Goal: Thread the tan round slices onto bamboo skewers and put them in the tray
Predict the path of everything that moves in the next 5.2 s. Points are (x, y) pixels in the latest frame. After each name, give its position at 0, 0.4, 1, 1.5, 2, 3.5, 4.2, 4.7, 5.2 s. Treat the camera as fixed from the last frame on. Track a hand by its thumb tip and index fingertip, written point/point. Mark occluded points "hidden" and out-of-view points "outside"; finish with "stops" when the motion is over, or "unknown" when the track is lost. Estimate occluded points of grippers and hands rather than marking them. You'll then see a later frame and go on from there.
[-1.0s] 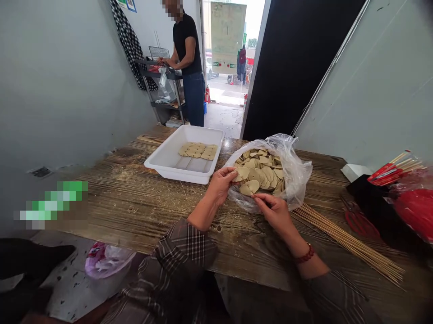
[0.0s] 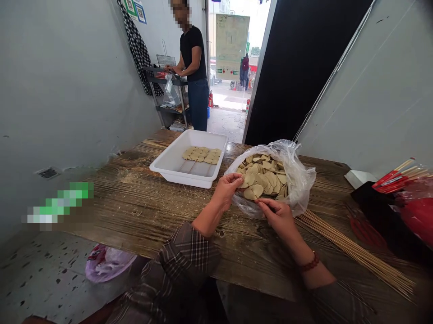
bamboo skewer with tan slices: (254, 193) (252, 193) (252, 193) (252, 193) (253, 193) (253, 191) (248, 188) (250, 192) (265, 186)
tan round slice: (246, 181) (246, 181) (245, 180) (245, 181) (246, 181) (247, 181) (243, 176) (248, 182) (261, 178)
left hand: (247, 179)/(244, 178) (246, 180)/(243, 178) (245, 178)/(242, 177) (245, 178)/(243, 178) (246, 179)/(242, 179) (245, 173)/(252, 175) (245, 173)/(250, 173) (251, 178)/(255, 178) (249, 176)/(252, 177)
right hand: (259, 203)/(254, 203) (258, 202)/(253, 202) (258, 203)/(253, 203) (258, 202)/(253, 203) (258, 202)/(253, 203) (260, 202)/(253, 202) (256, 204)/(250, 203) (257, 203)/(251, 204) (270, 195)/(265, 198)

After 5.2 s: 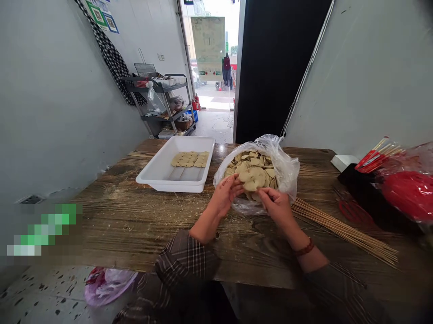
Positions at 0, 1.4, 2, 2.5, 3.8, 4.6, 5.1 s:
bamboo skewer with tan slices: (254, 183) (262, 177) (258, 181) (260, 179) (246, 192) (251, 196) (250, 196)
tan round slice: (250, 176) (259, 168) (255, 173) (257, 172) (241, 185) (245, 188) (244, 190)
tan round slice: hidden (235, 169) (238, 179) (241, 183) (229, 172) stops
left hand: (237, 176)/(241, 176) (236, 171)/(231, 167) (236, 182)/(236, 179) (238, 186)/(239, 185) (229, 173)/(225, 170) stops
right hand: (259, 191)/(256, 195) (267, 186)/(261, 189) (266, 190)/(262, 192) (269, 186)/(264, 188) (255, 202)/(250, 204) (260, 205)/(255, 207) (260, 205)/(254, 207)

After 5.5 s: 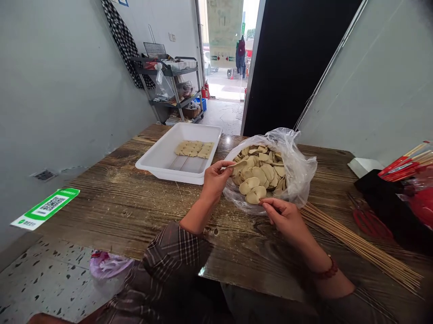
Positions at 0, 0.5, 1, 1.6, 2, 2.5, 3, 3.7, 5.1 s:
tan round slice: (237, 166) (241, 168) (238, 170) (235, 173) (238, 175) (241, 171) stops
left hand: (235, 169)/(235, 165) (240, 173)/(240, 169) (236, 169)/(233, 168) (235, 169)/(231, 169) (238, 171)/(234, 171) (239, 172)/(235, 170) (243, 175)/(239, 173) (244, 172)/(247, 170) (237, 166)/(245, 166)

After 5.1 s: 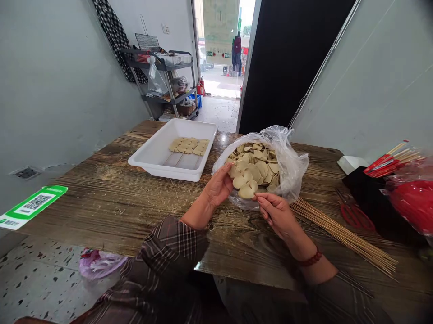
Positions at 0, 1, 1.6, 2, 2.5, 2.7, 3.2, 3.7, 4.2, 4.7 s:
bamboo skewer with tan slices: (247, 186) (238, 184) (240, 185) (243, 185) (243, 186) (243, 186) (269, 170) (275, 167) stops
tan round slice: (243, 180) (235, 177) (238, 178) (240, 178) (241, 179) (242, 181) (268, 165) (275, 162) stops
tan round slice: (237, 171) (231, 167) (234, 167) (237, 169) (238, 170) (239, 171) (267, 154) (274, 152) stops
left hand: (232, 163)/(240, 163) (230, 161)/(234, 158) (233, 163)/(239, 161) (237, 166)/(241, 163) (239, 168)/(243, 165) (242, 169)/(246, 168) (233, 163)/(238, 166) (242, 177)/(246, 168) (241, 180)/(244, 181) (254, 183)/(256, 175)
right hand: (257, 199)/(251, 200) (251, 202)/(245, 200) (252, 202)/(246, 200) (252, 201)/(247, 202) (251, 200)/(246, 201) (251, 200)/(246, 200) (277, 190)/(272, 187) (280, 187)/(275, 183) stops

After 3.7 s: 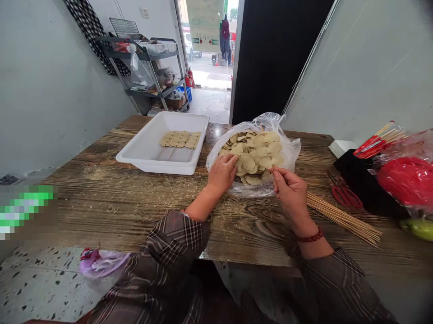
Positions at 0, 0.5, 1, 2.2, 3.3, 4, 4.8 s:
bamboo skewer with tan slices: (268, 154) (268, 153) (266, 154) (249, 171) (242, 176) stops
tan round slice: (267, 149) (267, 149) (266, 150) (246, 166) (239, 172) stops
tan round slice: (266, 140) (266, 140) (265, 141) (241, 157) (234, 164) (233, 164) (236, 161)
tan round slice: hidden hidden hidden (231, 154) (216, 148) (217, 148) (222, 147)
left hand: (236, 167)/(240, 158) (235, 170)/(238, 171) (248, 172)/(250, 164) (230, 160)/(228, 158) (214, 148)/(210, 146) (216, 149)/(212, 145) (223, 149)/(219, 150)
right hand: (274, 173)/(268, 170) (274, 172)/(268, 170) (273, 172)/(266, 171) (260, 183)/(254, 184) (254, 190)/(249, 190) stops

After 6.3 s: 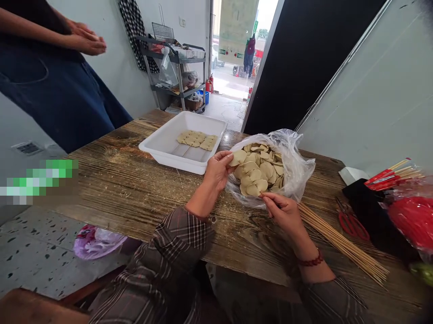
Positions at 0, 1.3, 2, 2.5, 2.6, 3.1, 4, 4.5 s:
tan round slice: (237, 158) (239, 157) (242, 158) (245, 157) (245, 157) (245, 157) (247, 157) (243, 158)
left hand: (236, 155)/(231, 154) (237, 155)/(233, 155) (239, 158)/(236, 155) (242, 160)/(239, 159) (244, 160)/(240, 158) (246, 161)/(240, 157) (242, 156)/(242, 155) (246, 158)/(249, 155)

